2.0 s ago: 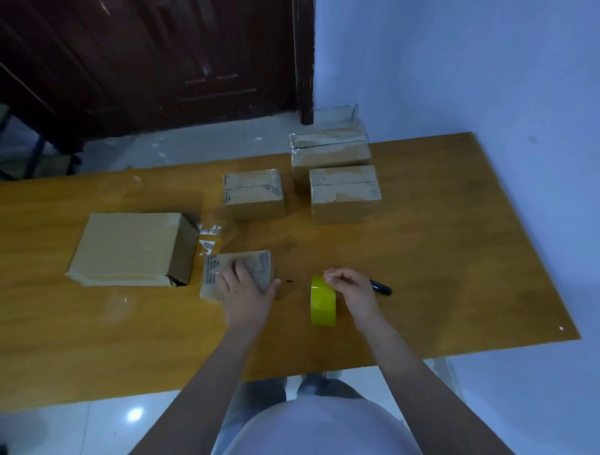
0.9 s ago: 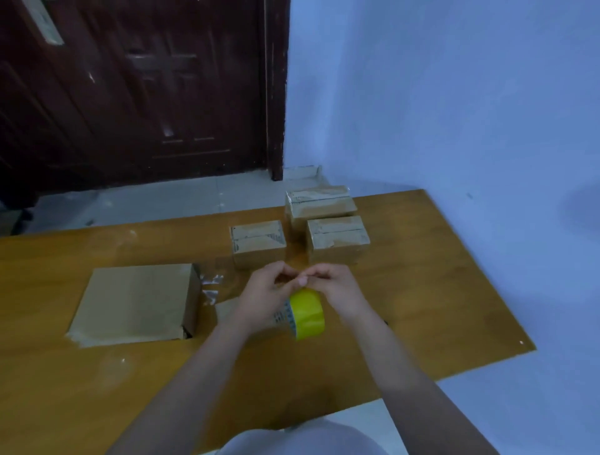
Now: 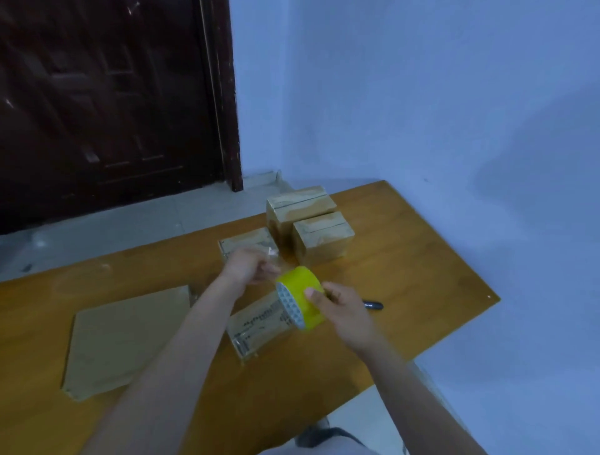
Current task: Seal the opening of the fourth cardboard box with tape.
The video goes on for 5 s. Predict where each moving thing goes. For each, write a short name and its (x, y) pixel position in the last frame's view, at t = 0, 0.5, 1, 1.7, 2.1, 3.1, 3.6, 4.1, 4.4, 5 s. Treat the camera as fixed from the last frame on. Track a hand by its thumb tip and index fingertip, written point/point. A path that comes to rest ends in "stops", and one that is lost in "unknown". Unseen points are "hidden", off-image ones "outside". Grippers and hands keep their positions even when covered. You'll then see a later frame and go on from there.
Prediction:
yellow tape roll: (301, 296) (311, 343) (308, 345) (305, 343) (300, 338) (314, 354) (315, 354) (314, 354) (314, 356) (319, 352)
small printed cardboard box: (262, 326) (262, 326) (262, 326) (262, 326) (262, 326) (262, 326) (262, 326) (262, 326) (262, 326) (259, 313)
black utility knife: (368, 305) (368, 305) (368, 305) (368, 305) (368, 305) (355, 300) (321, 319) (353, 298) (357, 293) (357, 293)
left hand: (264, 259)/(268, 261) (264, 272)/(261, 283) (265, 279)/(264, 289) (270, 290)/(268, 301) (268, 274)/(268, 275) (302, 327)/(276, 298) (305, 329)/(276, 298) (304, 329)/(276, 298) (304, 328)/(276, 298) (284, 319)/(276, 310)
right hand: (301, 288)/(314, 311) (304, 324)/(325, 337) (303, 326)/(317, 343) (299, 326)/(309, 342) (294, 320)/(303, 341) (352, 311)/(353, 296) (315, 319)/(303, 316) (341, 300)/(344, 291) (296, 326)/(298, 337) (307, 331)/(303, 335)

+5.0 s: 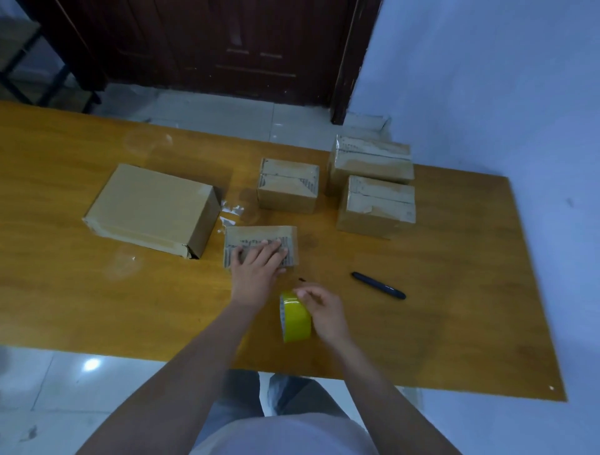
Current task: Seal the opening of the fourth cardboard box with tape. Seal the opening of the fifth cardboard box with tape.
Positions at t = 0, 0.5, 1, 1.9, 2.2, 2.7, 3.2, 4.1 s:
yellow tape roll: (295, 317) (320, 314) (320, 320) (319, 318) (319, 318) (319, 321) (319, 320) (325, 277)
small printed cardboard box: (261, 248) (258, 245) (254, 246) (255, 247) (255, 245) (256, 246) (253, 245) (321, 226)
left hand: (282, 267)/(281, 254) (291, 253)/(283, 242) (300, 238)/(295, 239) (271, 282)/(277, 268) (277, 275)/(277, 273) (281, 259)/(290, 240) (296, 246)/(292, 239) (307, 244)/(300, 204)
right hand: (296, 292)/(290, 293) (322, 289)/(317, 288) (320, 296)/(316, 296) (319, 291)/(313, 290) (320, 292)/(314, 291) (319, 294)/(316, 296) (318, 292)/(315, 296) (331, 248)/(321, 250)

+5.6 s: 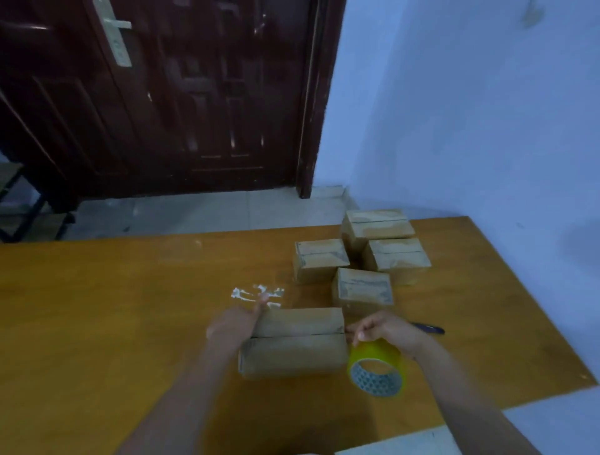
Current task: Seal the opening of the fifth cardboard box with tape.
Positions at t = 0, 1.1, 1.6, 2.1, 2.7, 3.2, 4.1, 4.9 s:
yellow tape roll: (377, 368) (458, 217) (505, 150) (470, 161) (356, 182) (349, 285) (380, 326) (370, 314)
left hand: (266, 293)/(244, 326) (467, 170)/(442, 179) (532, 84)/(501, 106) (488, 94)/(464, 110) (315, 170)/(325, 180) (247, 262)/(257, 284) (240, 311)/(254, 320) (324, 286)/(307, 320)
right hand: (354, 342)/(352, 347) (446, 165)/(459, 161) (518, 69)/(522, 66) (486, 87)/(474, 59) (383, 178)/(370, 177) (348, 276)/(336, 273) (363, 316)/(384, 325) (361, 303)/(370, 305)

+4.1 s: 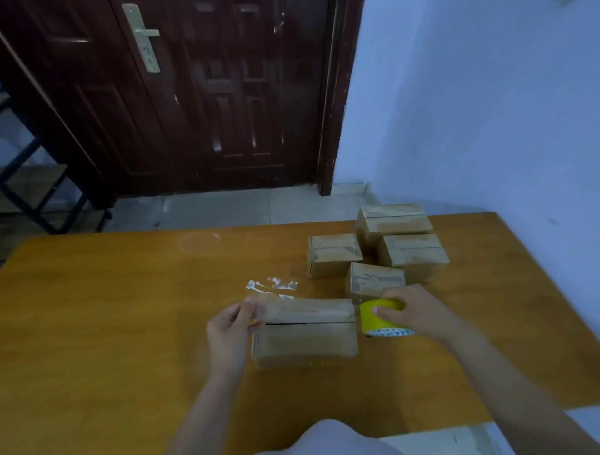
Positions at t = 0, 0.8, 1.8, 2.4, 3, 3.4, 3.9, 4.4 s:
yellow tape roll: (386, 319) (375, 306) (379, 322) (378, 322) (395, 326) (384, 322) (371, 320) (370, 325)
left hand: (250, 299)/(262, 308) (325, 274)/(307, 306) (236, 313)/(247, 319) (238, 316)/(247, 320) (247, 288)/(261, 303) (230, 296)/(243, 305) (222, 319)/(234, 324) (222, 316)/(237, 320)
right hand: (370, 308)/(391, 318) (369, 296)/(379, 299) (361, 308)/(375, 314) (356, 310)/(361, 302) (376, 309)/(400, 320) (366, 307)/(389, 320) (353, 297)/(371, 313) (351, 302)/(368, 319)

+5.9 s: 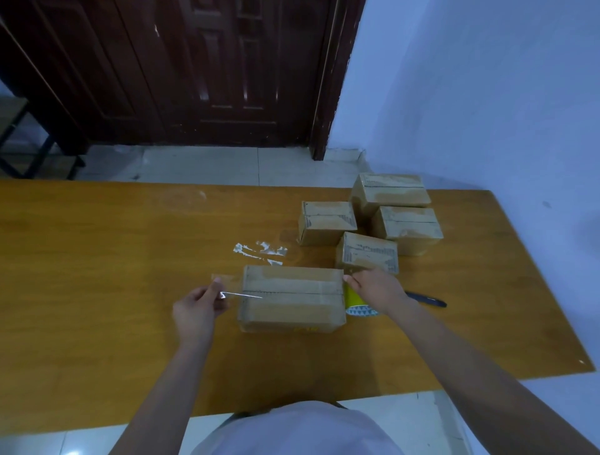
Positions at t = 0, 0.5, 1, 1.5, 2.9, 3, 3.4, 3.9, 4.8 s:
yellow tape roll: (361, 300) (360, 302) (354, 304) (349, 319) (337, 356) (338, 357) stops
large plain cardboard box: (292, 298) (292, 298) (292, 300) (285, 301) (271, 281) stops
black utility knife: (423, 298) (423, 298) (423, 298) (423, 298) (423, 298) (423, 298) (420, 299) (408, 320) (373, 298)
left hand: (217, 280)/(222, 291) (228, 301)/(233, 301) (241, 270)/(232, 267) (248, 254)/(236, 258) (318, 316)/(302, 302) (337, 338)/(298, 303) (340, 335)/(297, 300) stops
right hand: (344, 273)/(359, 293) (345, 274)/(361, 294) (340, 275)/(356, 296) (336, 287)/(352, 313) (337, 338)/(327, 345) (340, 339)/(326, 343) (413, 301)/(424, 290) (407, 312)/(406, 325) (374, 299)/(368, 290)

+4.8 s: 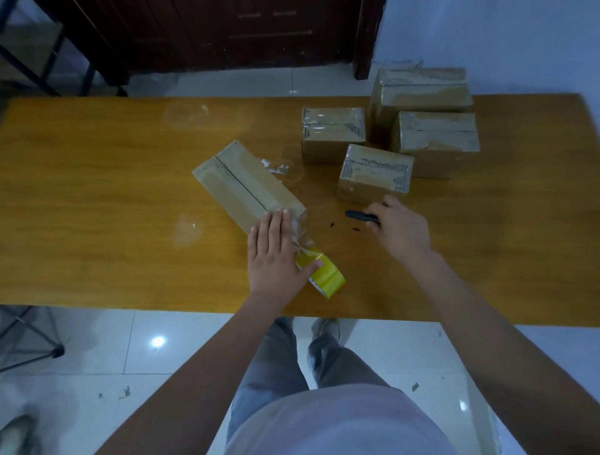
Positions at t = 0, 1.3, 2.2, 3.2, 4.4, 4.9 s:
yellow tape roll: (322, 273) (320, 280) (332, 235) (312, 140) (299, 261) (298, 261)
large plain cardboard box: (250, 190) (247, 192) (242, 214) (252, 212) stops
black utility knife: (371, 220) (378, 242) stops
left hand: (320, 256)/(280, 211) (284, 235)/(284, 209) (305, 185)/(281, 177) (294, 109)/(294, 110) (300, 161)/(302, 171) (300, 154)/(299, 165)
right hand: (368, 219)/(365, 209) (315, 263)/(315, 267) (330, 212)/(325, 213) (304, 124)/(305, 124) (294, 220)/(296, 242) (297, 225)/(298, 244)

